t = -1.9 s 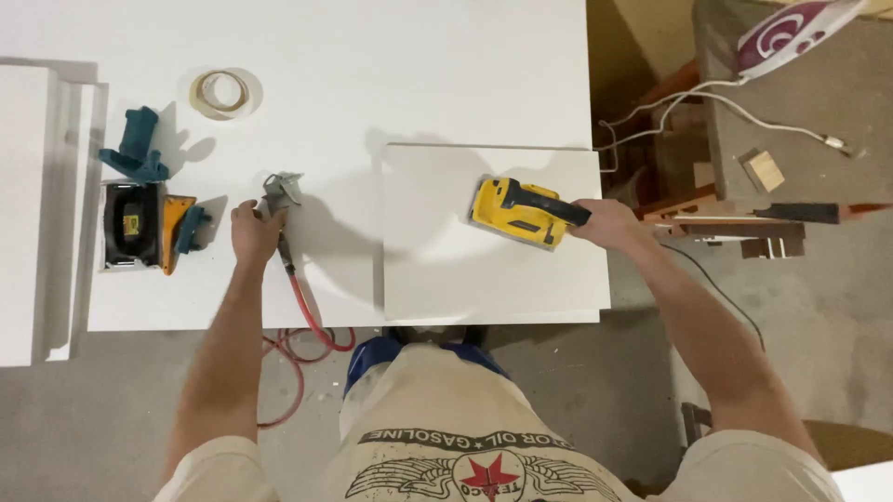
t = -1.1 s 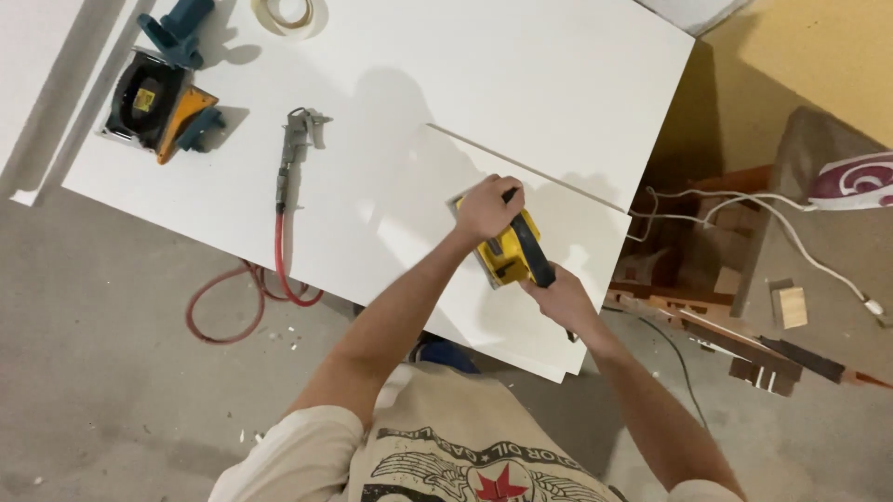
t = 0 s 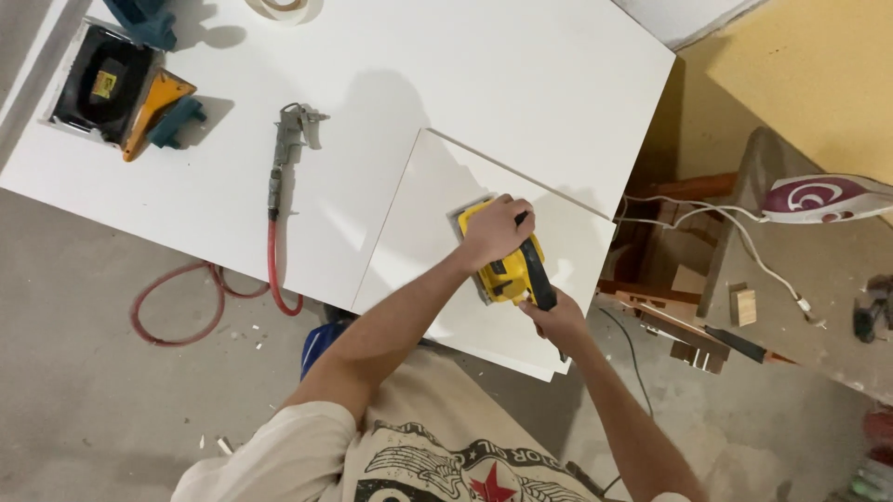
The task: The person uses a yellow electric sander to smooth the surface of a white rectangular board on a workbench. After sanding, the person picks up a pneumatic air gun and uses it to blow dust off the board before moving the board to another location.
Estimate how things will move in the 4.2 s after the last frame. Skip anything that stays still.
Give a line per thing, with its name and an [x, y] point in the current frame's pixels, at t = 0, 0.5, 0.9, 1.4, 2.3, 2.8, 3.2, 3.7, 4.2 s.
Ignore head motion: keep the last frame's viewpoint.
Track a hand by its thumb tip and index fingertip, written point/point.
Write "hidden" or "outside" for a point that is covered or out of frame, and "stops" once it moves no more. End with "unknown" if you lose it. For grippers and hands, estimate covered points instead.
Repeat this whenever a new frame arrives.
yellow electric sander: [502, 257] [505, 247] [506, 245] [474, 270] [448, 247] [448, 208] [444, 186] [441, 179] [439, 173]
left hand: [535, 211]/[531, 211] [539, 201]/[533, 201] [540, 194]/[531, 195] [492, 237]/[487, 235] [465, 207]/[458, 201] [483, 161]/[481, 168] [491, 142]/[496, 146] [486, 142]/[489, 145] [488, 129]/[490, 135]
right hand: [522, 305]/[532, 305] [520, 294]/[530, 296] [516, 292]/[527, 293] [507, 316]/[519, 308] [477, 295]/[488, 284] [458, 262]/[468, 265] [444, 234]/[451, 244] [439, 235]/[446, 242] [434, 221]/[442, 229]

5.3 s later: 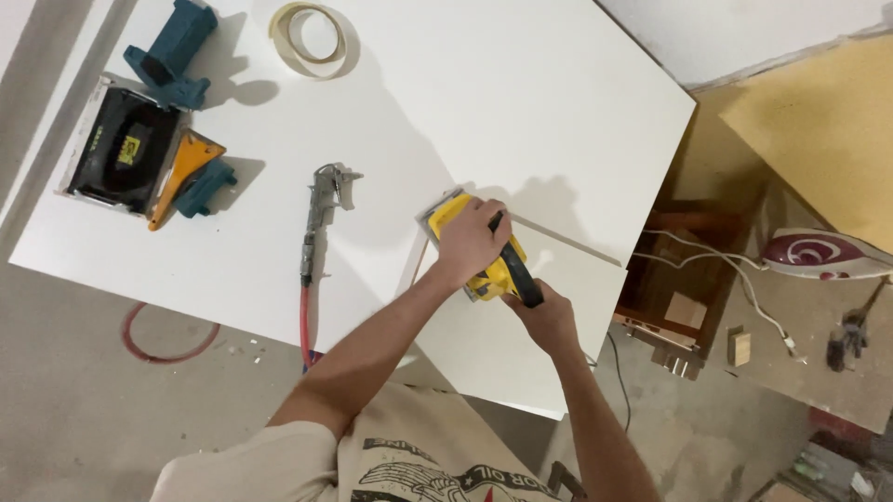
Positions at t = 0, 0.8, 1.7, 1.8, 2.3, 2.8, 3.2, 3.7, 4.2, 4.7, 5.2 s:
yellow electric sander: [477, 251] [533, 277] [515, 288] [520, 297] [523, 301] [510, 241] [523, 247] [525, 250] [518, 296] [539, 270] [568, 278]
left hand: [506, 214]/[503, 212] [586, 255]/[578, 256] [564, 266]/[557, 264] [569, 277]/[563, 274] [557, 281]/[545, 287] [501, 211]/[491, 220] [515, 218]/[504, 226] [516, 213]/[505, 224] [503, 278]/[493, 285] [524, 242]/[515, 249] [559, 249]/[545, 254]
right hand: [503, 300]/[521, 299] [524, 327]/[532, 338] [506, 340]/[519, 354] [513, 350]/[526, 362] [541, 360]/[554, 354] [546, 262]/[561, 261] [556, 266]/[570, 265] [555, 273]/[567, 268] [553, 316]/[563, 311] [565, 289]/[577, 283] [593, 294]/[602, 291]

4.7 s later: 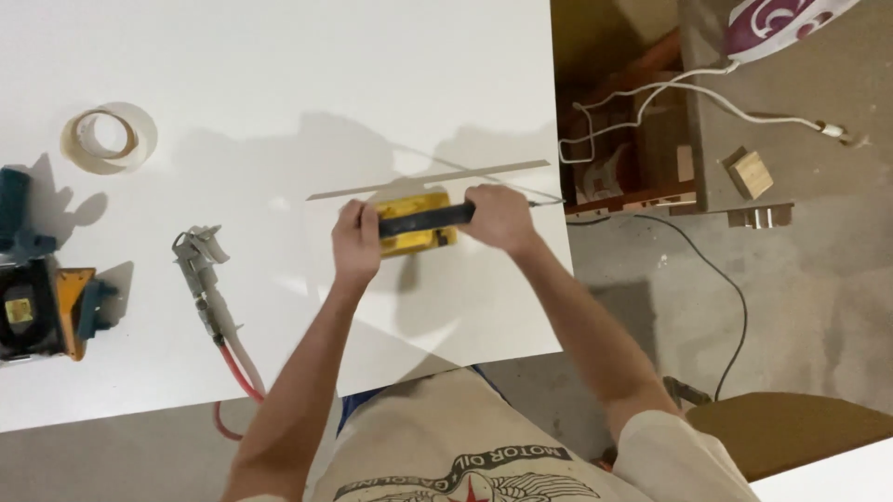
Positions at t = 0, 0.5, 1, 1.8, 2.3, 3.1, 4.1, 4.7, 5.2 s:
yellow electric sander: [412, 223] [457, 213] [475, 217] [527, 189] [537, 197] [546, 196] [433, 253] [486, 262] [512, 259]
left hand: [368, 207]/[370, 218] [417, 192]/[413, 204] [434, 198]/[434, 210] [490, 162]/[487, 174] [501, 175]/[498, 187] [512, 173]/[507, 184] [387, 236]/[393, 244] [449, 240]/[450, 248] [483, 235]/[481, 242]
right hand: [456, 226]/[472, 212] [497, 213]/[513, 204] [516, 216]/[531, 206] [564, 189]/[581, 176] [574, 199]/[590, 184] [579, 195]/[602, 184] [476, 247]/[485, 228] [529, 261]/[543, 242] [553, 261]/[567, 242]

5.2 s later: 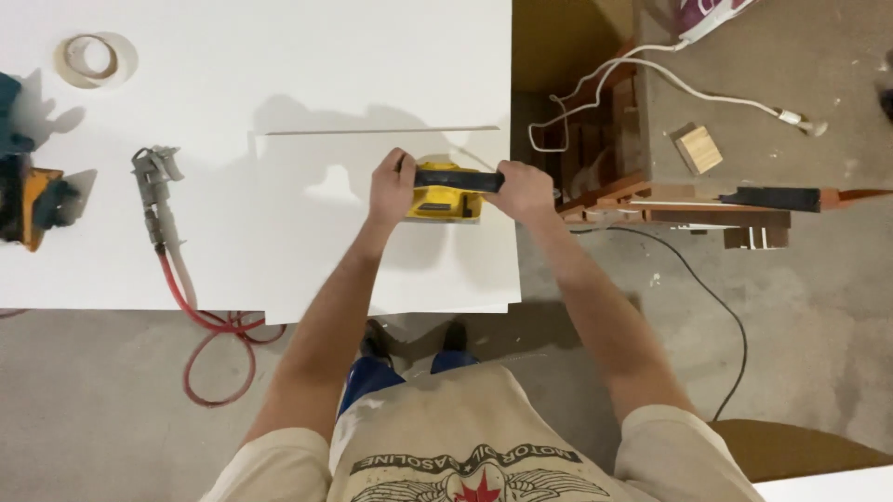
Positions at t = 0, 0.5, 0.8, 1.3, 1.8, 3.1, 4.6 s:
yellow electric sander: [442, 191] [316, 185] [410, 150] [446, 183] [404, 174] [471, 234] [414, 204]
left hand: [411, 157]/[411, 168] [259, 156]/[270, 169] [372, 113]/[375, 125] [414, 147]/[412, 158] [363, 141]/[367, 154] [483, 186]/[486, 194] [422, 154]/[424, 165]
right hand: [485, 199]/[502, 183] [360, 183]/[370, 167] [453, 150]/[468, 135] [488, 197]/[503, 185] [451, 182]/[462, 168] [501, 293]/[525, 296] [456, 258]/[479, 254]

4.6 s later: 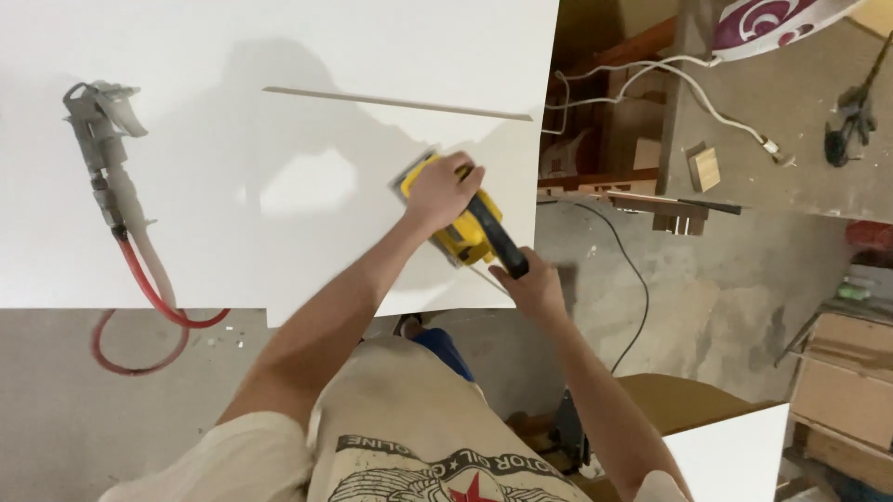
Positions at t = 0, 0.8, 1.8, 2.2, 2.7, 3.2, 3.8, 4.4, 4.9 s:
yellow electric sander: [455, 213] [526, 172] [511, 266] [506, 257] [507, 243] [488, 245] [496, 256] [422, 269] [493, 281]
left hand: [484, 168]/[475, 174] [544, 130]/[535, 135] [530, 245]/[519, 245] [526, 229]/[516, 232] [524, 214]/[518, 221] [506, 213]/[499, 218] [507, 241]/[498, 243] [390, 237]/[393, 241] [473, 257]/[470, 260]
right hand: [489, 271]/[511, 267] [566, 202]/[581, 194] [560, 296]/[575, 288] [556, 287]/[569, 280] [554, 279]/[566, 265] [541, 281]/[556, 268] [553, 280]/[559, 266] [474, 290]/[483, 274] [535, 293]/[544, 280]

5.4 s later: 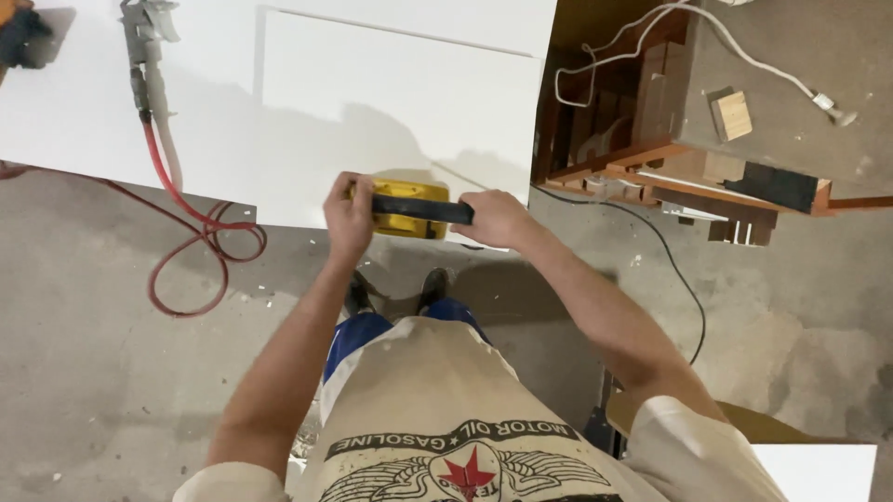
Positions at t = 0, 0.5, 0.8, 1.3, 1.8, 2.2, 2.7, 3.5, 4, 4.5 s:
yellow electric sander: [405, 208] [523, 228] [512, 226] [499, 222] [486, 219] [508, 221] [464, 204] [493, 217] [376, 206] [434, 154]
left hand: [363, 177]/[369, 185] [531, 203]/[526, 203] [523, 198]/[517, 203] [507, 193]/[500, 197] [496, 188]/[489, 191] [518, 191]/[511, 195] [467, 167]/[465, 173] [497, 190]/[497, 198] [336, 180]/[341, 184] [407, 109]/[408, 119]
right hand: [453, 228]/[463, 221] [586, 259]/[596, 248] [577, 258]/[586, 246] [565, 257]/[574, 243] [548, 247]/[561, 243] [570, 250]/[585, 239] [524, 225]/[541, 216] [559, 243]/[571, 230] [429, 223]/[441, 209] [485, 179]/[499, 169]

